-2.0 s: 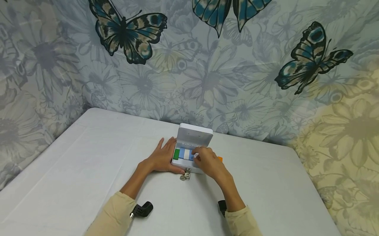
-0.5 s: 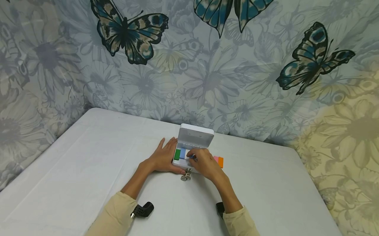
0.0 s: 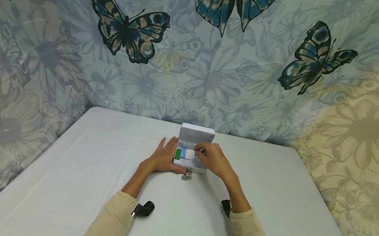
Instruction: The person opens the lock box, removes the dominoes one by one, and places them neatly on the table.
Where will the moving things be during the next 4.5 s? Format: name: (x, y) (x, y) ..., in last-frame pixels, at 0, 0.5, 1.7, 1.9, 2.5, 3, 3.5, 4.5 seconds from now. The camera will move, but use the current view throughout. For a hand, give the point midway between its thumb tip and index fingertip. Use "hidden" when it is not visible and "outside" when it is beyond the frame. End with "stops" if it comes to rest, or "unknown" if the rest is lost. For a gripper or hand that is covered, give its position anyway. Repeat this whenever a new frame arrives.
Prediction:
light blue domino: (197, 153) (222, 152) (226, 162) (225, 162) (224, 160) hidden hidden (225, 163)
right hand: (200, 153) (227, 152) (228, 164) (226, 164) (222, 164) (220, 164) (221, 164) (202, 155)

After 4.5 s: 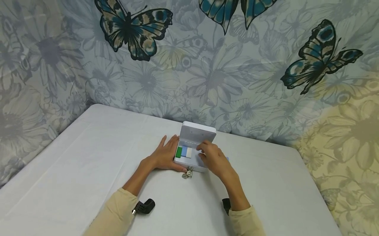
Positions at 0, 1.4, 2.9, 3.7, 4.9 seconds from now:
white domino: (189, 152) (192, 156) (213, 145) (234, 150) (232, 163)
right hand: (204, 154) (197, 161) (218, 147) (239, 151) (237, 160)

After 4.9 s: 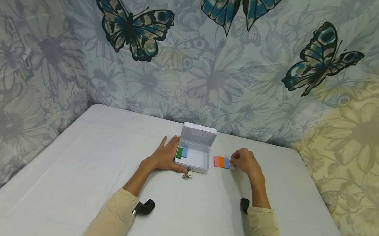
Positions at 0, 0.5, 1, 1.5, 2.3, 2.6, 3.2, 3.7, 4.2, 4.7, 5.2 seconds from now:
light blue domino: (184, 152) (184, 152) (184, 152) (184, 152) (184, 152) (184, 152) (185, 151) (189, 151) (189, 151) (195, 148) (216, 147)
right hand: (237, 161) (238, 161) (236, 155) (220, 151) (188, 157) (187, 160) (187, 159) (193, 156) (192, 157) (203, 153) (224, 148)

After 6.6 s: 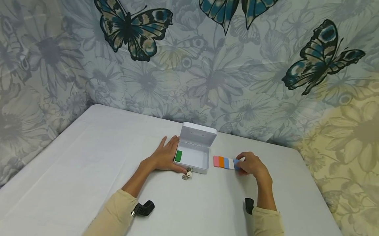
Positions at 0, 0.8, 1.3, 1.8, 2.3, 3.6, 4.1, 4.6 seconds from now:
green domino: (178, 156) (178, 156) (178, 156) (178, 156) (178, 156) (180, 157) (191, 152) (202, 150)
right hand: (243, 162) (244, 158) (236, 150) (205, 150) (187, 154) (188, 155) (197, 150) (208, 148)

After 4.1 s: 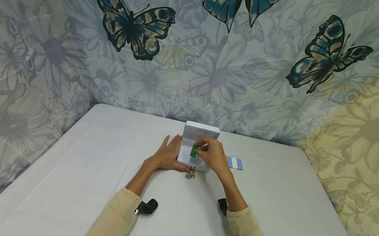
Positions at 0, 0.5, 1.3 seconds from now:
green domino: (194, 151) (205, 149) (245, 155)
right hand: (200, 149) (211, 147) (252, 152)

